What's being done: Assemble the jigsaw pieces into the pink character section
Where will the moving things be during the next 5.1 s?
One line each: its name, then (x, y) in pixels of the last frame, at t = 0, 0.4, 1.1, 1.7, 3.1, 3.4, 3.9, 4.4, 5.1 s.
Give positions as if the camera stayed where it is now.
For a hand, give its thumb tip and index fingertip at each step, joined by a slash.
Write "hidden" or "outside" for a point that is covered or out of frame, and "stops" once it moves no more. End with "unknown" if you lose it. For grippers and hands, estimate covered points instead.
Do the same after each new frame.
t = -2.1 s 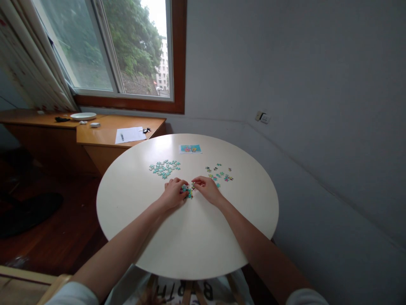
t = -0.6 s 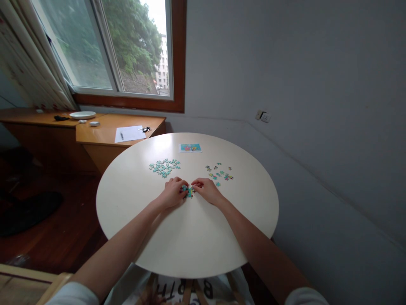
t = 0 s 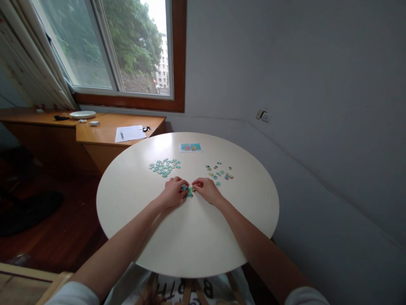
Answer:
light green jigsaw piece: (211, 175) (211, 175) (211, 175) hidden hidden hidden hidden (209, 177) (191, 182)
right hand: (194, 187)/(191, 186) (193, 187)/(191, 186) (194, 188)/(191, 188) (197, 179)/(195, 179) (210, 177)/(211, 176) (210, 177)/(212, 176) (210, 177)/(213, 178) (208, 177)/(209, 179) (192, 183)/(192, 182)

